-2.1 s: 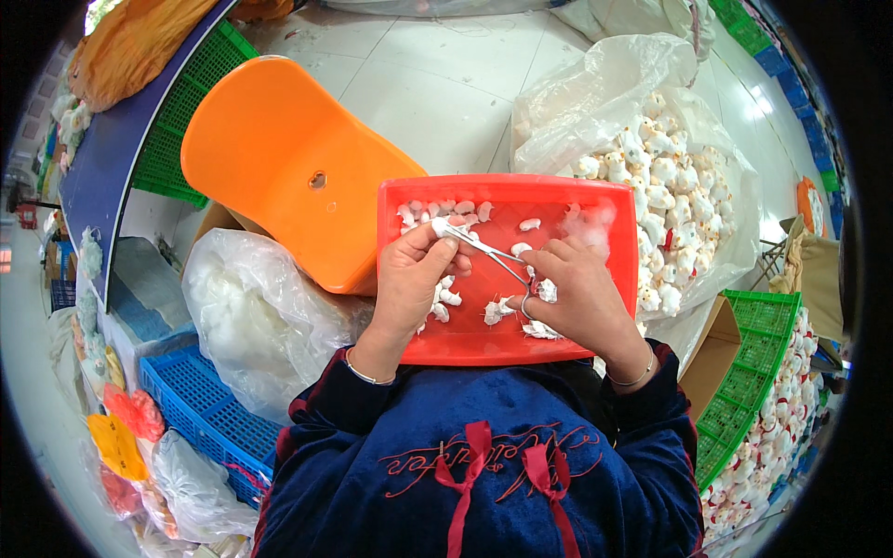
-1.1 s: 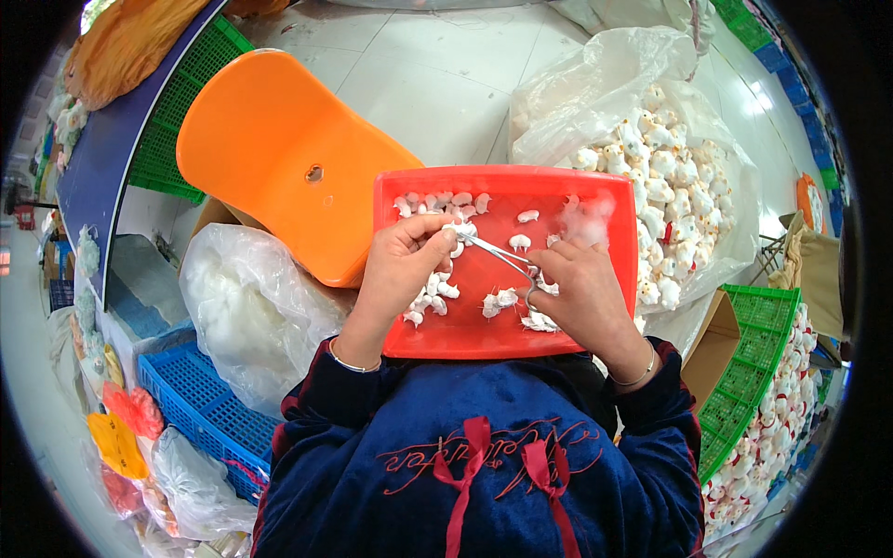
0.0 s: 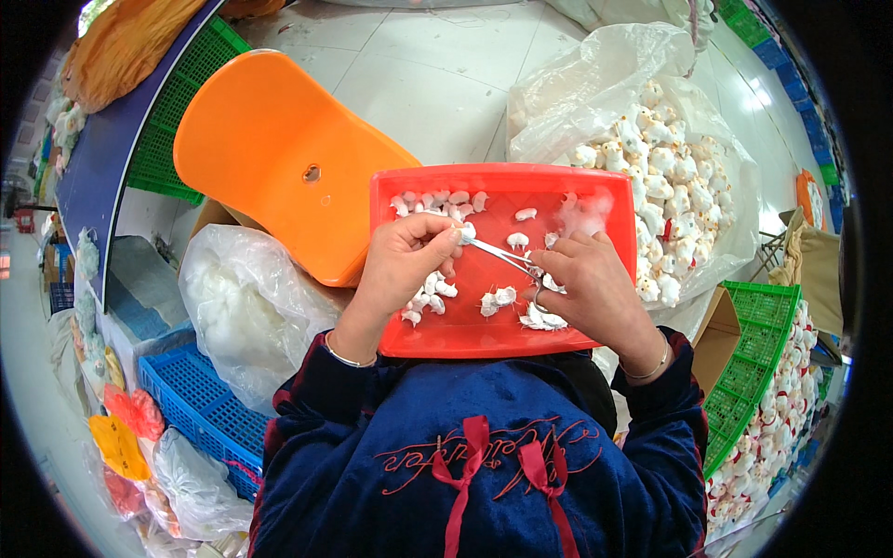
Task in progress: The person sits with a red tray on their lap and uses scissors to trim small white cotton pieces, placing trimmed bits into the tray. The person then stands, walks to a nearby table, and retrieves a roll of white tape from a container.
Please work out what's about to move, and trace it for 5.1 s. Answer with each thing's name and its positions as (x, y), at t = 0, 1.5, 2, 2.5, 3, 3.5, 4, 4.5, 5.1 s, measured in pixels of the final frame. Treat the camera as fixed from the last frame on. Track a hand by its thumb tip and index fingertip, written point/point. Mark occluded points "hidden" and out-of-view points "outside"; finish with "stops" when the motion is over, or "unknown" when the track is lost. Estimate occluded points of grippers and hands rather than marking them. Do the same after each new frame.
metal scissors: (508, 259) (498, 269) (507, 254) (495, 265) (496, 267) (491, 268) (491, 268) (554, 256) (536, 297)
small white fabric piece: (465, 233) (456, 232) (446, 227) (456, 225) (457, 223) (460, 222) (467, 221) (407, 220) hidden
left hand: (455, 234)/(463, 234) (459, 237)/(464, 222) (441, 230)/(449, 219) (452, 235)/(455, 216) (456, 233)/(461, 213) (460, 231)/(463, 221) (460, 232)/(464, 221) (426, 222)/(424, 211) (448, 240)/(453, 232)
right hand: (540, 295)/(536, 266) (511, 308)/(525, 283) (529, 302)/(541, 270) (507, 313)/(520, 288) (508, 320)/(519, 302) (492, 317)/(506, 300) (488, 318)/(500, 299) (580, 294)/(583, 267) (577, 313)/(572, 293)

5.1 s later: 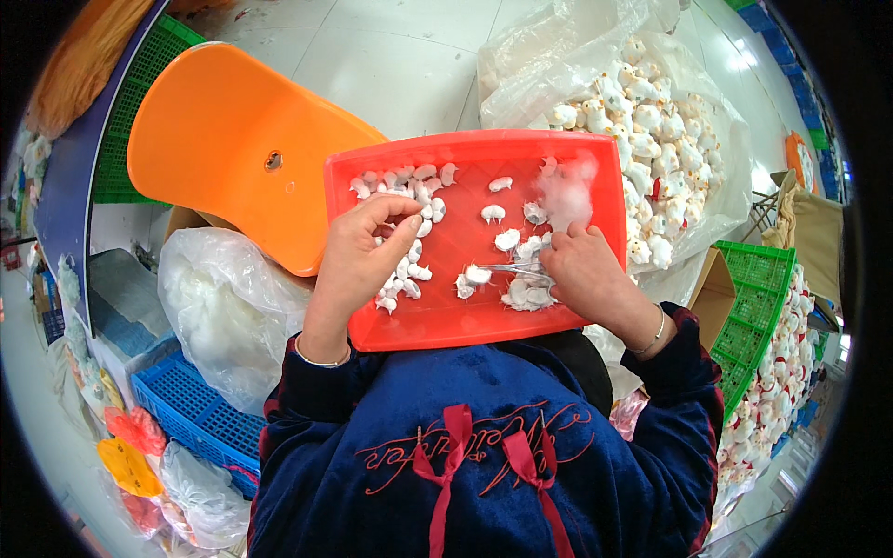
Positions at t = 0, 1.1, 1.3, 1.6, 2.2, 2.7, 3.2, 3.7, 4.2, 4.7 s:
metal scissors: (519, 271) (508, 258) (513, 247) (495, 259) (488, 256) (488, 259) (488, 262) (482, 260) (476, 262) (477, 255)
small white fabric piece: (479, 275) (448, 248) (442, 239) (445, 233) (436, 226) (436, 227) (451, 235) (439, 229) (436, 228) (432, 223)
left hand: (414, 222)/(419, 211) (438, 249)/(447, 239) (434, 233)/(446, 232) (424, 227)/(440, 227) (415, 218)/(434, 217) (416, 219)/(436, 218) (432, 231)/(446, 224) (419, 224)/(423, 219) (420, 229)/(423, 227) (426, 237)/(426, 217)
right hand: (564, 285)/(557, 265) (547, 292)/(544, 265) (545, 280)/(546, 247) (529, 291)/(528, 264) (520, 296)/(525, 270) (511, 302)/(516, 276) (500, 309)/(509, 261) (503, 306)/(515, 281) (486, 319)/(499, 277) (487, 314)/(496, 262)

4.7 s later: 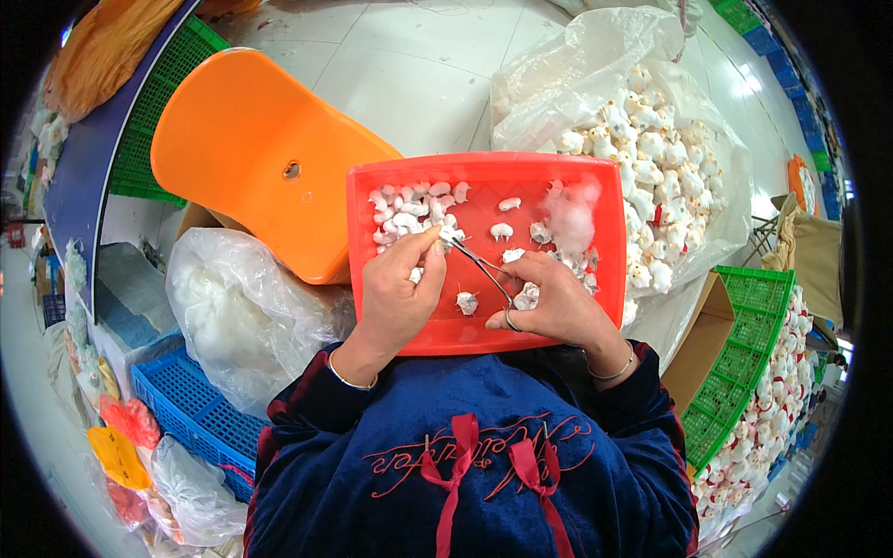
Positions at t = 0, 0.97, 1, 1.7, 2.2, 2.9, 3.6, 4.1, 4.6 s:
metal scissors: (486, 269) (510, 298) (510, 298) (530, 297) (529, 296) (530, 296) (533, 285) (556, 254) (514, 277)
small white fabric piece: (446, 236) (455, 275) (456, 275) (473, 273) (467, 269) (479, 275) (476, 266) (467, 248) (471, 249)
left hand: (440, 249)/(440, 231) (463, 280)/(467, 280) (462, 278)/(464, 278) (479, 290)/(493, 276) (474, 282)/(481, 278) (461, 272)/(470, 270) (480, 247)/(470, 267) (454, 233)/(461, 235) (458, 234)/(467, 241)
right hand: (493, 325)/(503, 277) (537, 337)/(536, 310) (539, 338)/(538, 311) (555, 336)/(556, 320) (557, 337)/(557, 319) (564, 334)/(575, 317) (575, 315)/(575, 289) (557, 322)/(565, 292) (537, 321)/(543, 294)

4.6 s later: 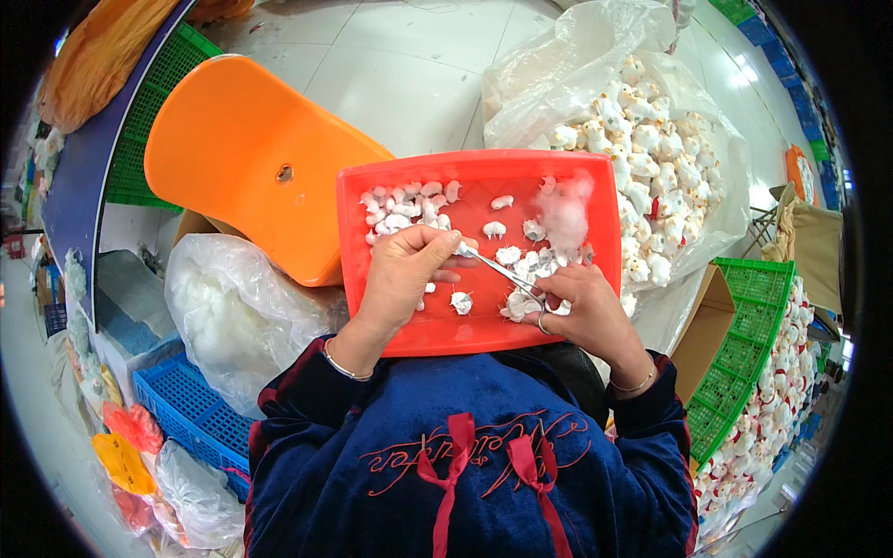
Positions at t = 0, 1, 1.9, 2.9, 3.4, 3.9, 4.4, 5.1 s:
metal scissors: (508, 275) (505, 280) (469, 266) (497, 305) (495, 293) (508, 285) (499, 292) (498, 276)
small white fabric piece: (463, 248) (474, 249) (437, 226) hidden hidden (453, 240) (441, 250) (447, 226)
left hand: (449, 234)/(459, 240) (457, 235)/(467, 244) (429, 237)/(431, 234) (445, 270)/(445, 270) (446, 265)/(444, 256) (424, 231)/(442, 220) (434, 248)/(446, 243) (437, 217)/(446, 216)
right hand: (532, 319)/(539, 292) (517, 324)/(523, 300) (478, 320)/(492, 294) (517, 354)/(523, 337) (506, 340)/(517, 326) (526, 344)/(541, 330) (521, 346)/(530, 328) (519, 333)/(525, 315)

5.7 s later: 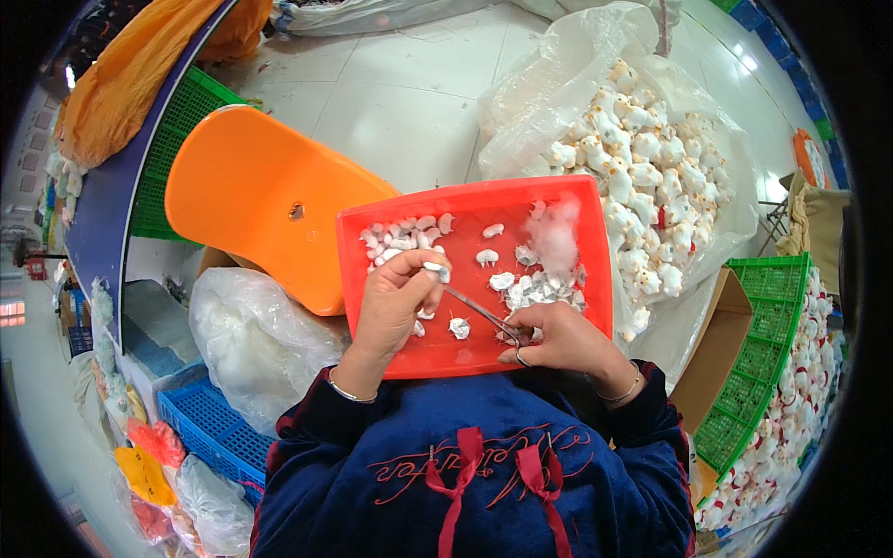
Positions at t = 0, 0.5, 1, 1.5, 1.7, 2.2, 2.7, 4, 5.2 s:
red plastic tray: (474, 276) (474, 276) (474, 276) (474, 276) (474, 276) (474, 276) (474, 276) (482, 274) (321, 218)
metal scissors: (484, 312) (524, 235) (436, 284) (498, 298) (515, 278) (485, 303) (526, 274) (520, 279) hidden
small white fabric piece: (437, 271) (419, 258) (441, 235) (379, 217) (394, 223) (431, 227) (443, 241) hidden hidden
wad of white cotton stuffing: (554, 236) (556, 226) (455, 282) (411, 294) (419, 298) (440, 287) (476, 247) (236, 289) (236, 289)
left hand: (431, 270)/(438, 261) (406, 257)/(414, 255) (424, 236)/(440, 235) (371, 217)/(380, 250) (386, 223)/(399, 235) (420, 227)/(428, 224) (429, 241)/(441, 238) (377, 291)/(372, 270) unknown
right hand: (508, 359)/(518, 338) (555, 262)/(562, 239) (451, 326)/(451, 296) (523, 346)/(520, 293) (522, 332)/(526, 283) (509, 337)/(507, 299) (544, 309)/(546, 282) (537, 313)/(544, 287) unknown

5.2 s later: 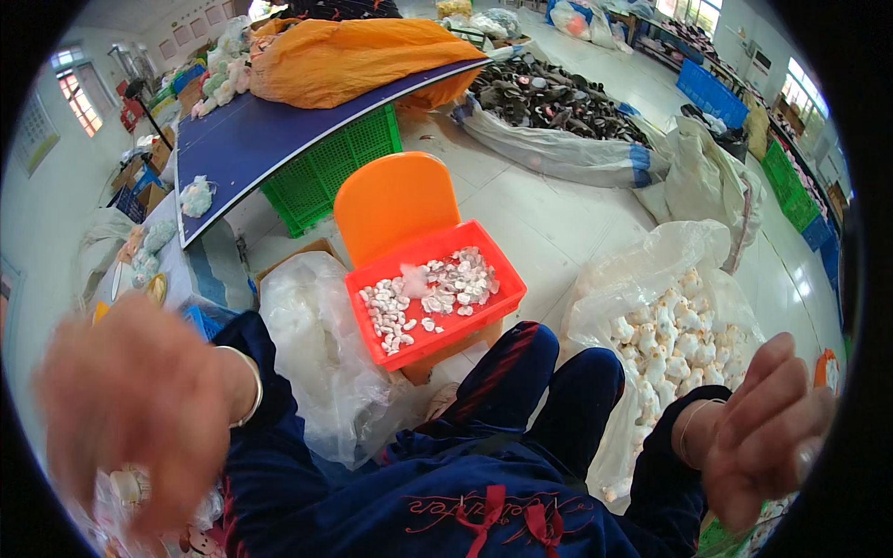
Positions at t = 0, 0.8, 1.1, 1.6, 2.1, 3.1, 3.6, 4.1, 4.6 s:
left hand: (190, 381)/(192, 365) (400, 290)/(405, 297) (404, 296)/(400, 299) (558, 339)/(558, 333) (512, 362)/(512, 356) (648, 292)/(633, 298) (633, 116)/(620, 137) (592, 123)/(581, 124) (658, 130)/(650, 127)
right hand: (723, 479)/(754, 451) (552, 377)/(555, 361) (604, 435)/(610, 421) (635, 423)/(641, 422) (629, 423)/(628, 421) (702, 399)/(675, 436) (708, 246)/(687, 270) (672, 220)/(648, 234) (578, 133)/(561, 142)

